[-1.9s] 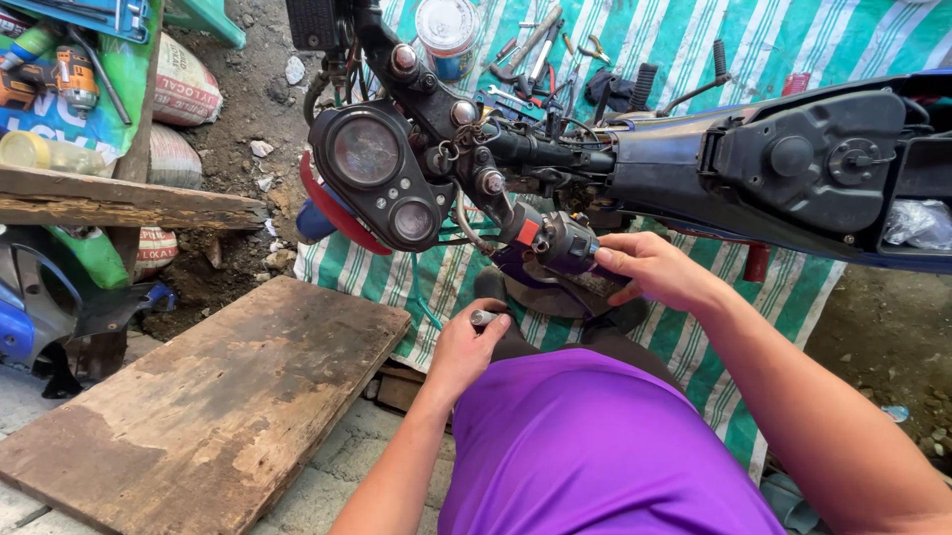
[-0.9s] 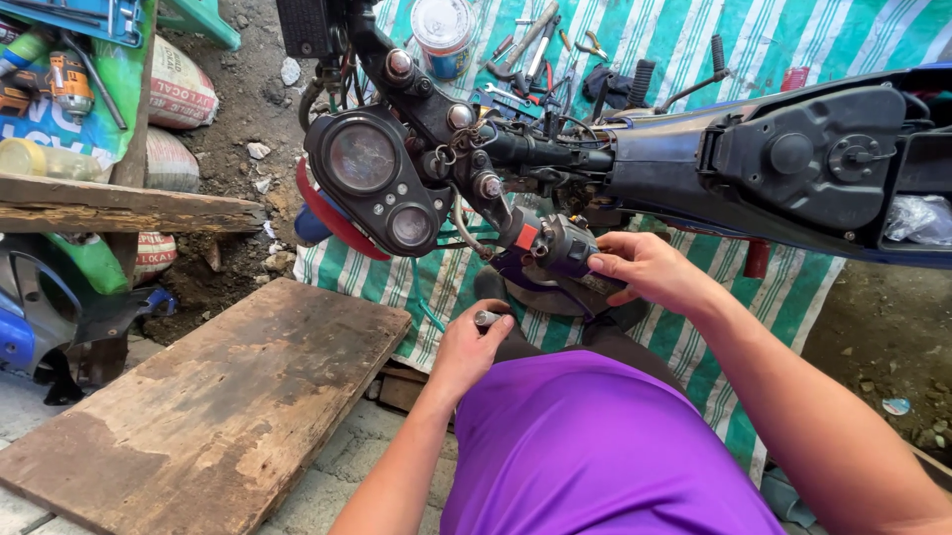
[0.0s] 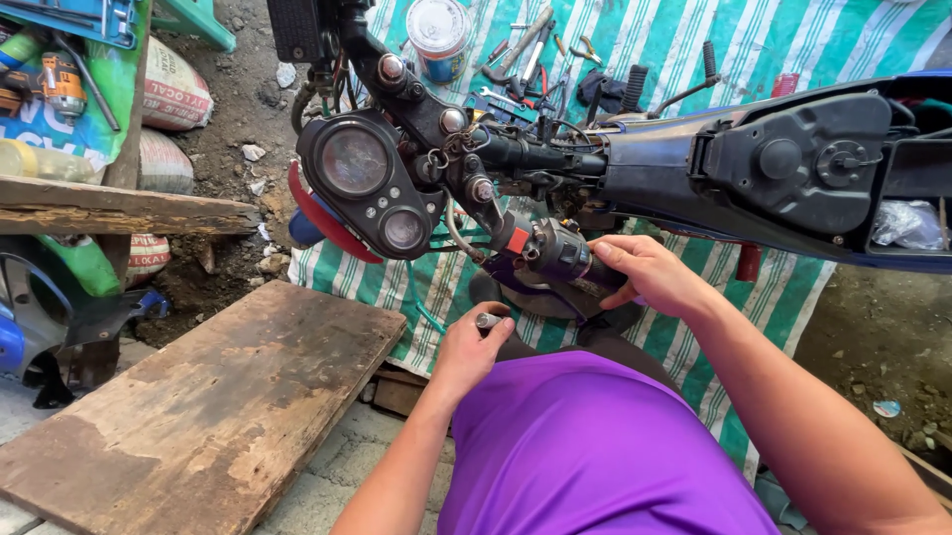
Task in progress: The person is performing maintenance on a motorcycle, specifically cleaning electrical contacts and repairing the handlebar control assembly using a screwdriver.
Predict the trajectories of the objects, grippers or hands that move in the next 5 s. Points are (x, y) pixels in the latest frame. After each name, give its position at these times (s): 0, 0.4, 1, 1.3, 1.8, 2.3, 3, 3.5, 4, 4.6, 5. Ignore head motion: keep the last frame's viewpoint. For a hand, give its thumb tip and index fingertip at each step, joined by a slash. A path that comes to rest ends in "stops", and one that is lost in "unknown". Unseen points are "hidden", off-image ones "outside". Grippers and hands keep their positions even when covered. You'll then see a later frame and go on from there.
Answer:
motorcycle handlebar assembly: (428, 126) (427, 126) (428, 129) (430, 129) (429, 126) (495, 103) (432, 128) stops
right hand: (593, 249)/(575, 255) (579, 271)/(574, 254) (590, 290)/(622, 244) (576, 305)/(586, 258) (578, 309)/(583, 266) (508, 498)/(452, 444) (566, 240)/(575, 223) (574, 249)/(570, 233) (570, 259)/(576, 231) (575, 235)/(577, 257) (579, 250)/(583, 247)

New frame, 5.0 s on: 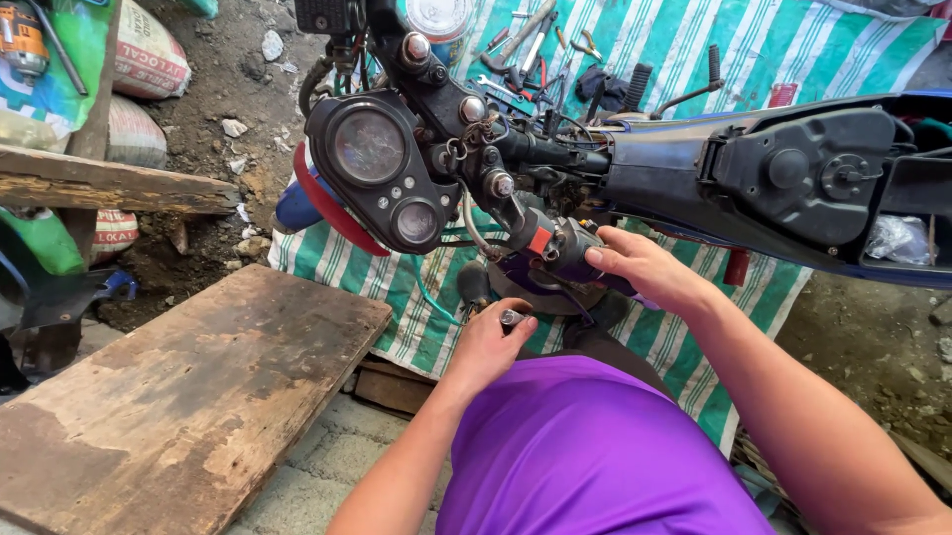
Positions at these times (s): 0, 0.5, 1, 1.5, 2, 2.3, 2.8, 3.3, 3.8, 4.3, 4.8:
motorcycle handlebar assembly: (449, 116) (449, 115) (446, 119) (440, 128) (442, 132) (441, 136) (445, 142) (455, 124) (489, 112) (500, 111) (460, 106)
silver metal socket: (512, 318) (514, 315) (528, 295) (519, 292) (518, 294) (518, 295) (518, 296) (486, 299) (366, 332) (348, 310) (341, 343)
left hand: (532, 320)/(531, 310) (534, 319)/(531, 309) (547, 306)/(539, 305) (537, 310)/(515, 322) (536, 311)/(527, 316) (539, 316)/(517, 337) (534, 317)/(517, 327) (507, 305)/(503, 299) (393, 325)/(397, 326) (377, 301)/(382, 298) (371, 340)/(377, 323)
right hand: (592, 253)/(593, 250) (610, 244)/(591, 239) (579, 272)/(584, 262) (573, 286)/(585, 266) (591, 275)/(610, 285) (587, 290)/(607, 287) (585, 298)/(613, 289) (589, 263)/(606, 274) (622, 250)/(622, 257) (635, 248)/(636, 235) (595, 279)/(602, 265)

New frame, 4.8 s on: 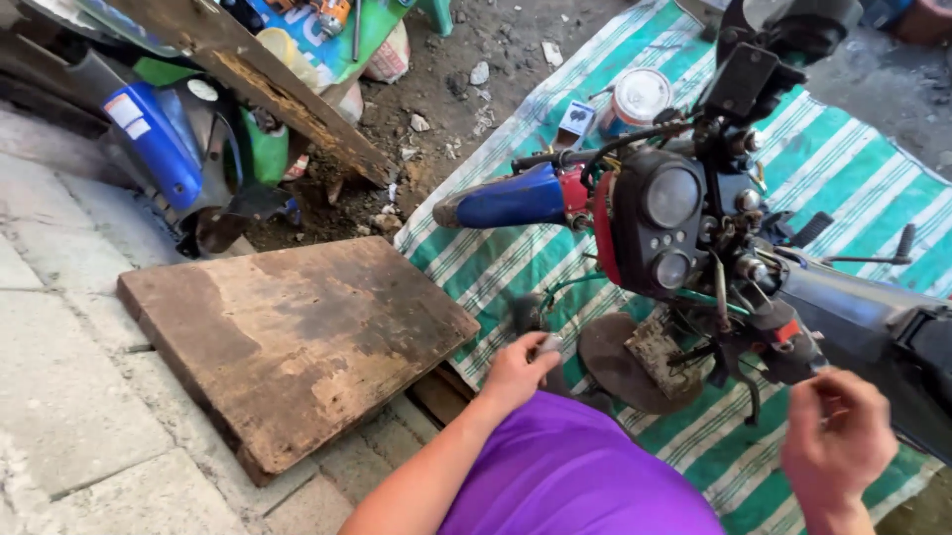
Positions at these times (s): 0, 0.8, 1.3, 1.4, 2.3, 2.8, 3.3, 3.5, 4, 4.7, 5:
silver metal socket: (547, 345) (472, 85) (413, 92) (414, 77) outside outside stops
left hand: (556, 354)/(551, 341) (484, 111)/(487, 120) (423, 115)/(425, 118) (424, 98)/(425, 100) outside (431, 50)/(439, 69) (465, 8)/(487, 58) (457, 14)/(466, 55) (444, 41)/(470, 81) (431, 102)/(447, 75) (433, 85)/(447, 61)
right hand: (805, 391)/(816, 381) (490, 188)/(492, 187) (490, 180)/(490, 184) (479, 169)/(479, 173) (435, 159)/(443, 167) (432, 56)/(449, 74) outside/(437, 1) outside (483, 58)/(482, 79) (402, 84)/(432, 77) (394, 59)/(420, 65)

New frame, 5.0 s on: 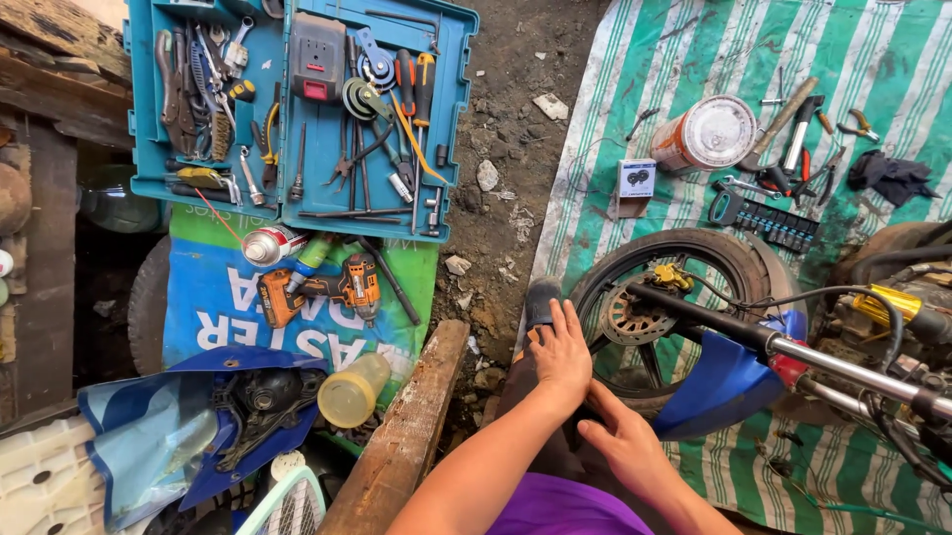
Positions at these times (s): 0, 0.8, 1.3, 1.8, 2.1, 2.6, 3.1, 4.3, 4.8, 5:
left hand: (573, 347)/(564, 302) (576, 346)/(570, 304) (579, 351)/(571, 303) (591, 353)/(584, 306) (589, 344)/(584, 299) (588, 330)/(572, 256) (601, 339)/(582, 263) outside outside outside
right hand: (582, 423)/(586, 377) (594, 389)/(593, 375) (585, 386)/(591, 367) (596, 394)/(606, 371) (599, 385)/(607, 361) (600, 396)/(614, 343) (599, 378)/(608, 327) outside outside outside

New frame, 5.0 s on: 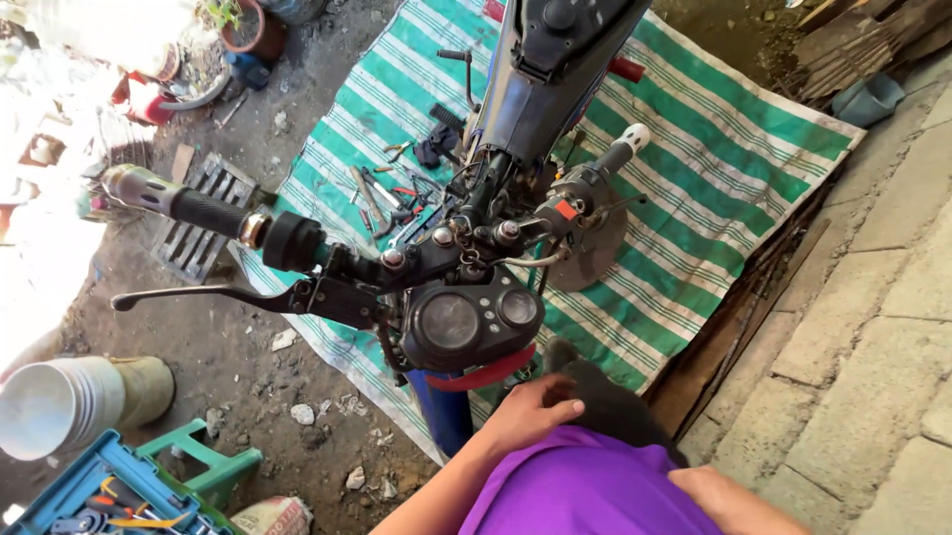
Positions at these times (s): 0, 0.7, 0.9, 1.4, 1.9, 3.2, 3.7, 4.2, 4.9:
orange and black screwdriver: (113, 502) (113, 502) (113, 502) (113, 502) (113, 502) (113, 502) hidden hidden (677, 482)
left hand: (579, 405)/(577, 388) (658, 329)/(642, 312) (659, 324)/(639, 310) (619, 399)/(597, 383) (446, 510)/(447, 480) (153, 492)/(146, 485) (123, 488)/(123, 486) (159, 521)/(142, 510) (532, 484)/(526, 441)
right hand: (661, 483)/(676, 494) (728, 333)/(700, 332) (736, 316)/(705, 327) (676, 332)/(665, 350) (525, 377)/(520, 370) unknown

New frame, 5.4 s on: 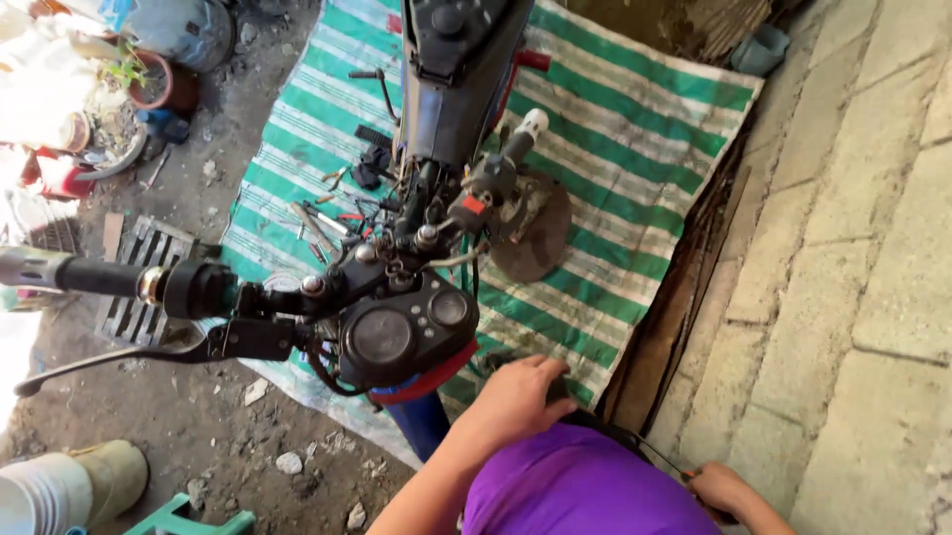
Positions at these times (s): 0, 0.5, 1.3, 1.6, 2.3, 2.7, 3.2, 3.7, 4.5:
motorcycle handlebar assembly: (372, 270) (372, 270) (364, 309) (358, 302) (340, 270) (335, 266) (319, 264) (335, 221) (332, 241)
orange and black screwdriver: (684, 474) (716, 303) (657, 53) (645, 13) (608, 131) (638, 191) (606, 180) (570, 280) (562, 279)
left hand: (573, 404)/(564, 367) (633, 210)/(607, 178) (551, 124)/(546, 129) (561, 157)/(560, 157) (566, 321)/(533, 303) (529, 396)/(482, 373) (498, 455)/(477, 426) (437, 353)/(425, 346) (438, 324)/(431, 309)
right hand: (688, 481)/(695, 491) (724, 314)/(730, 313) (688, 40)/(675, 46) outside/(663, 13) (631, 108)/(628, 125) (655, 169)/(651, 178) (631, 173)/(631, 170) (594, 281)/(590, 281) (587, 296)/(577, 295)

